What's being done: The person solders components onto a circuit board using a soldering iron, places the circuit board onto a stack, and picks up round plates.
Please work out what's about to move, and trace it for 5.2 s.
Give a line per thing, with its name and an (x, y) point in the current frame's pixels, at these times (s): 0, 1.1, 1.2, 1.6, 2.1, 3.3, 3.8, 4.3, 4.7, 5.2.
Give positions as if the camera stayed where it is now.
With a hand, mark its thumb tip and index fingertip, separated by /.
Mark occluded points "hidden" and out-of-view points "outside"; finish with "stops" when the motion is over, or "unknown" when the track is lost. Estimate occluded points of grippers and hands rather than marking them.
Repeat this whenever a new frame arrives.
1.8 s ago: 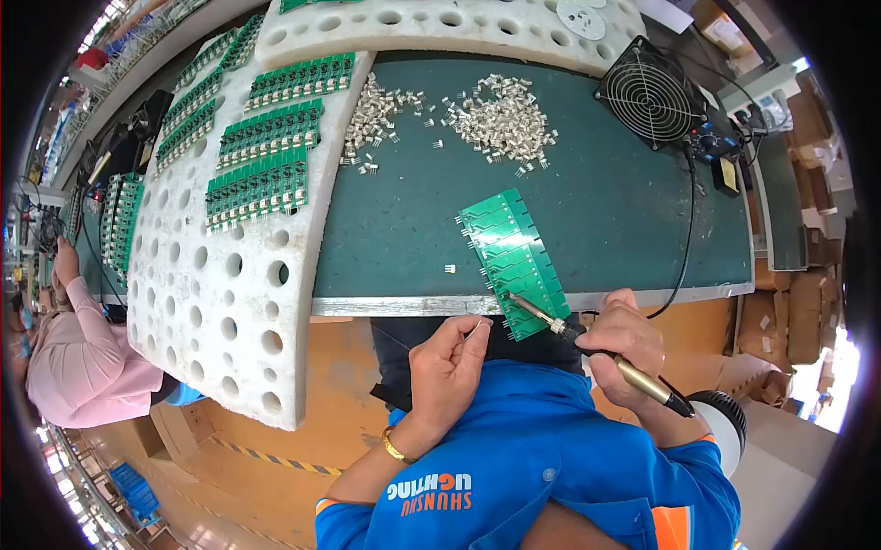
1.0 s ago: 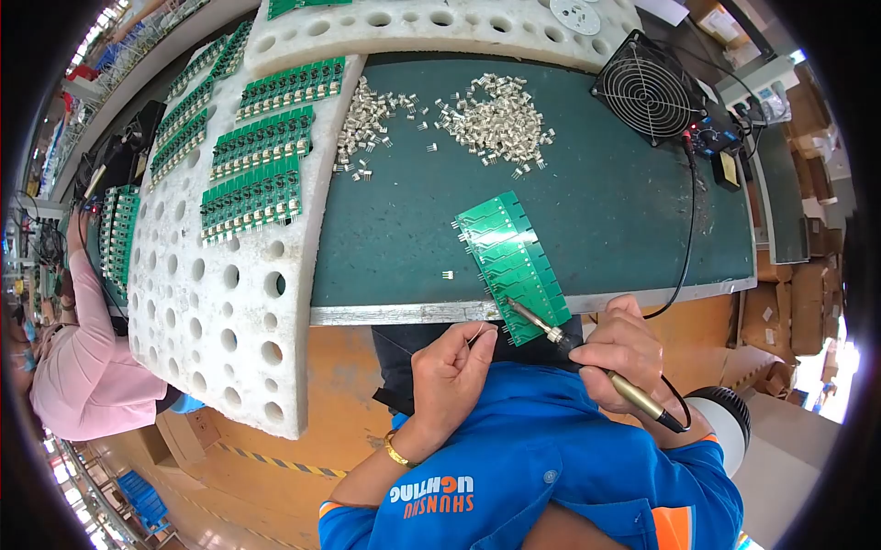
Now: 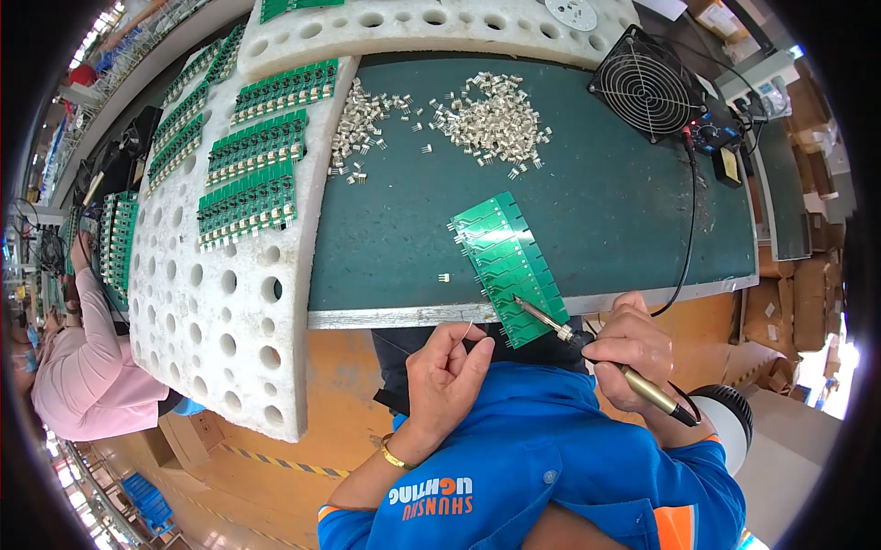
thin solder wire: (469, 330) (479, 328) (487, 329) (490, 327) stops

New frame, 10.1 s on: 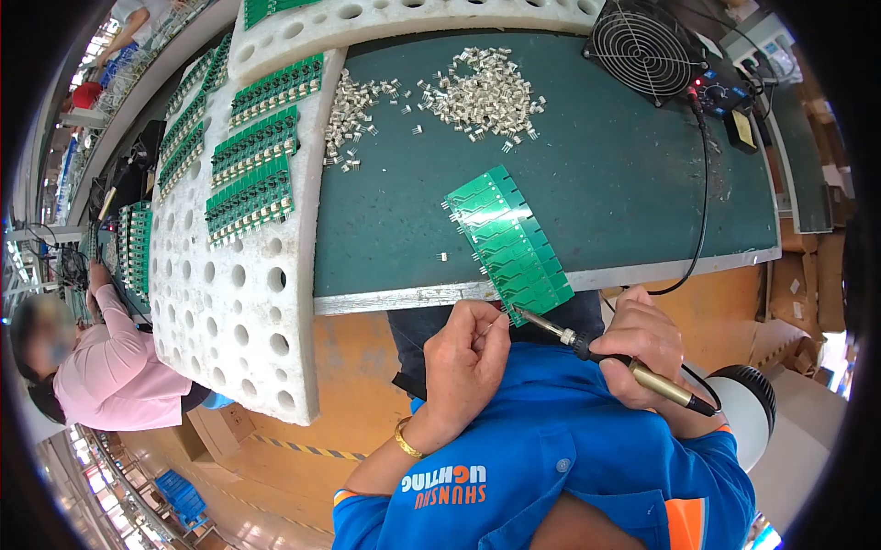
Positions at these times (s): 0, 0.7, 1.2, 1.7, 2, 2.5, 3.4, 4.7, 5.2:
left hand: (502, 316)/(495, 323) (503, 316)/(496, 323) (502, 315)/(494, 322) (503, 315)/(496, 321) (494, 319)/(485, 323) (491, 340)/(492, 341) (502, 333)/(493, 333) stops

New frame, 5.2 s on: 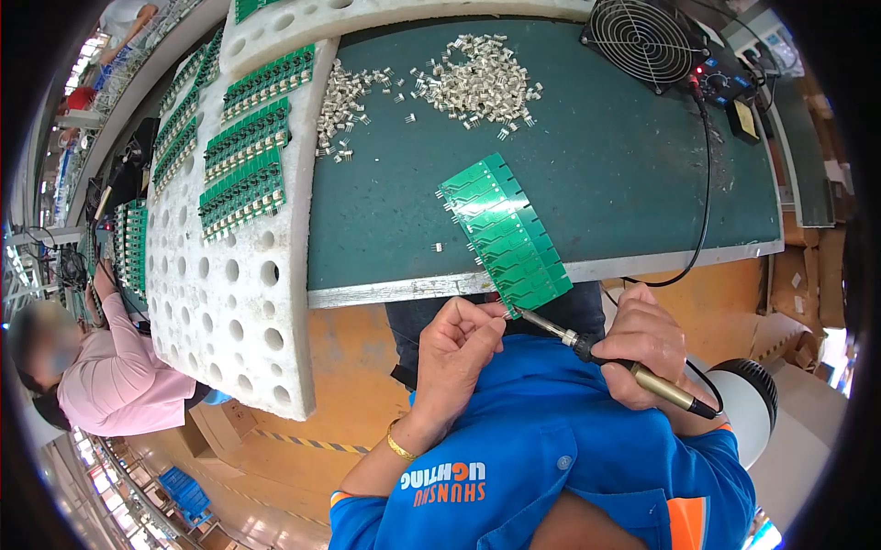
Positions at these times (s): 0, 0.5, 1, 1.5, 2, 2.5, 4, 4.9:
soldering iron: (611, 360) (610, 362) (612, 366) (611, 369) (617, 370) (617, 367) (558, 258) (564, 255)
thin solder wire: (500, 319) (502, 319) (505, 321) (507, 321) (506, 321) (499, 320) (407, 250) (435, 236)
small metal connector: (438, 247) (438, 247) (438, 247) (438, 247) (438, 247) (438, 247) (423, 242) (459, 237)
left hand: (499, 319)/(492, 325) (503, 321)/(495, 324) (506, 321)/(496, 328) (506, 324)/(496, 328) (503, 325)/(496, 331) (497, 325)/(490, 331) (417, 245)/(409, 238) (452, 242)/(449, 228)
right hand: (595, 364)/(601, 349) (596, 366)/(600, 352) (597, 372)/(603, 358) (597, 375)/(603, 360) (608, 379)/(612, 361) (606, 371)/(610, 357) (530, 304)/(537, 269) (537, 292)/(543, 270)

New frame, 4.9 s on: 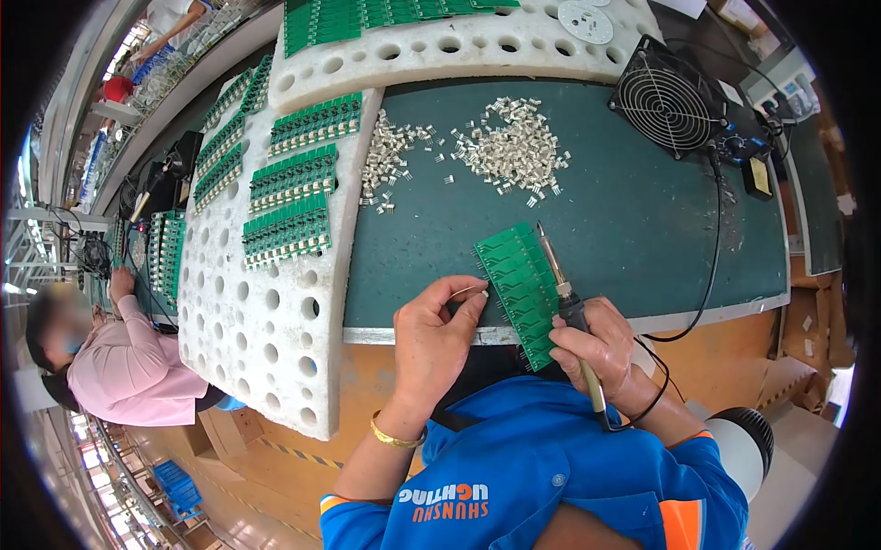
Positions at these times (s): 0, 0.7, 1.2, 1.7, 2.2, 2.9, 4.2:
left hand: (479, 298)/(477, 286) (479, 299)/(479, 284) (475, 295)/(476, 289) (478, 292)/(477, 282) (480, 291)/(463, 260) (483, 288)/(464, 252) (489, 286)/(463, 244)

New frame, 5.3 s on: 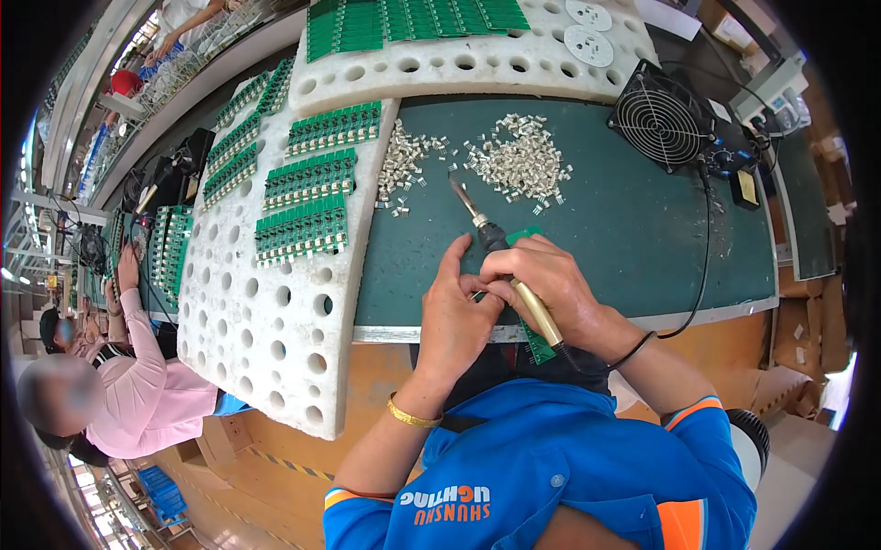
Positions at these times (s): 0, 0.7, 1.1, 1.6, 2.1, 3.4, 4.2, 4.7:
soldering iron: (502, 258) (511, 249) (505, 261) (480, 283) (472, 280) (552, 248) (547, 256) (548, 256)
green circuit board panel: (534, 296) (534, 296) (534, 296) (534, 296) (534, 296) (553, 291) stops
thin solder wire: (479, 294) (476, 293) (474, 292) hidden hidden (516, 276) stops
left hand: (499, 291)/(465, 238) (474, 274)/(456, 240) (435, 235)/(455, 242) (409, 233)/(464, 242) (408, 235)/(462, 244) (511, 277)/(483, 245) (513, 276)/(497, 259) (516, 280)/(508, 273)
right hand: (495, 287)/(495, 272) (494, 283)/(498, 265) (492, 294)/(491, 275) (476, 323)/(470, 303) (476, 319)/(464, 300) (543, 286)/(545, 254) (544, 290)/(542, 264) (546, 290)/(542, 265)

